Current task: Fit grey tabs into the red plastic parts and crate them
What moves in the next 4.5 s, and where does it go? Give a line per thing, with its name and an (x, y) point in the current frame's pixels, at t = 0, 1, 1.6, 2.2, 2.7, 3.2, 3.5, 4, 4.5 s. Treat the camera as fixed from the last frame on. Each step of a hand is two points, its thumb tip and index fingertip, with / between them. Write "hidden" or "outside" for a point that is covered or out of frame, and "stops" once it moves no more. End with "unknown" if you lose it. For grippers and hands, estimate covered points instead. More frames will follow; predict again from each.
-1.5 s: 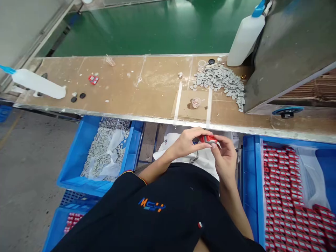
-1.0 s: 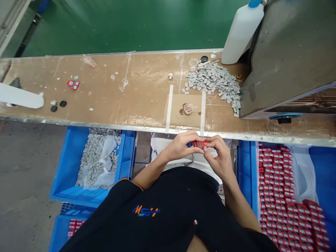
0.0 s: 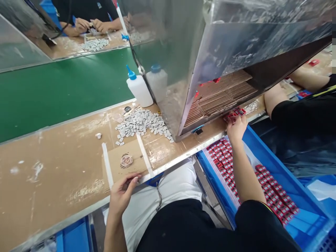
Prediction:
red plastic toy car body: hidden (209, 118) (130, 180) (130, 176) stops
thin wooden glue stick: (130, 159) (130, 159) (130, 159) (128, 159) (127, 159) (132, 171) (130, 172) (129, 174) (124, 162)
left hand: (138, 177)/(139, 176) (135, 185)/(140, 183) (135, 183)/(134, 177) (132, 179)/(131, 172) stops
right hand: (228, 118)/(228, 119) (197, 121)/(205, 111) (130, 181)/(135, 175) (128, 160)/(128, 160) (125, 158)/(133, 157) (134, 169)/(136, 168) (132, 172)/(132, 172) (131, 174)/(131, 175) (122, 163)/(125, 164)

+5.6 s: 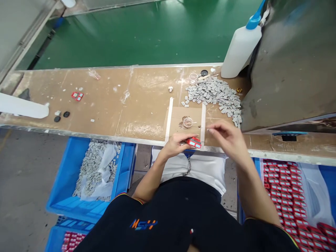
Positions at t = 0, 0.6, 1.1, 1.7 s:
left hand: (193, 146)/(198, 136) (194, 148)/(198, 142) (193, 148)/(196, 144) (194, 149)/(194, 143)
right hand: (209, 128)/(205, 129) (198, 142)/(198, 146) (196, 146)/(195, 150) (194, 146)/(198, 135)

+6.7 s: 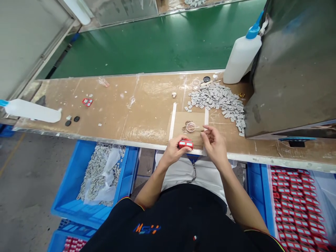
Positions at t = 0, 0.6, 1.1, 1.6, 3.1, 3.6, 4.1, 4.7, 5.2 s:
red plastic toy car body: (185, 144) (187, 140) (188, 140) (190, 141) (187, 140) (187, 141) (188, 141) (200, 149) (200, 149)
thin wooden glue stick: (198, 130) (197, 125) (199, 128) (197, 137) (195, 126) stops
left hand: (194, 149)/(190, 144) (192, 144)/(190, 138) (192, 144)/(190, 137) (193, 144)/(191, 138) (191, 144)/(190, 138) (191, 146)/(189, 139) (192, 146)/(190, 139) (202, 152)/(204, 146) (201, 153)/(203, 142)
right hand: (200, 133)/(199, 128) (199, 124)/(196, 125) (204, 127)/(202, 128) (199, 136)/(196, 137) (195, 125)/(193, 124) (211, 106)/(206, 107) (226, 126)/(219, 126) (226, 130)/(221, 129) (209, 142)/(207, 143)

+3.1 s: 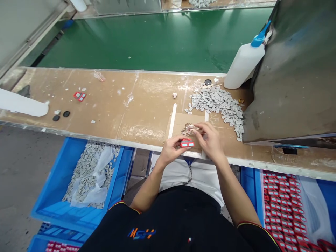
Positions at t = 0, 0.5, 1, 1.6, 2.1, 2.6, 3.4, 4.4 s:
red plastic toy car body: (187, 143) (187, 144) (188, 144) (200, 152) (199, 152) (199, 154) (197, 154) (221, 176)
left hand: (191, 148)/(190, 141) (191, 149)/(189, 142) (192, 150)/(189, 142) (202, 156)/(204, 149) (200, 156)/(203, 146) (202, 158)/(201, 151) unknown
right hand: (197, 129)/(194, 127) (212, 110)/(207, 110) (226, 130)/(218, 131) (226, 135)/(220, 133) (209, 147)/(207, 147) (202, 150)/(203, 152) (198, 154)/(198, 153) (218, 190)/(216, 172)

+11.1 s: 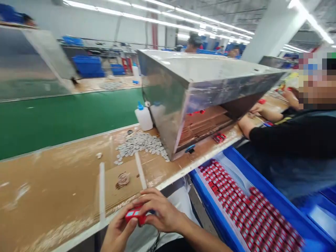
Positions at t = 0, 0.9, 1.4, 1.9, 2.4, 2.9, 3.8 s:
red plastic toy car body: (135, 215) (128, 205) (125, 201) (128, 197) (129, 198) (129, 198) (124, 201)
thin wooden glue stick: (126, 178) (124, 177) (122, 177) (130, 187) (128, 191) (127, 191) (127, 180)
right hand: (137, 225)/(135, 216) (121, 184)/(120, 184) (121, 175)/(120, 179) (131, 184)/(132, 182) (126, 192)/(128, 192) (125, 191)/(127, 192) (143, 152)/(142, 152)

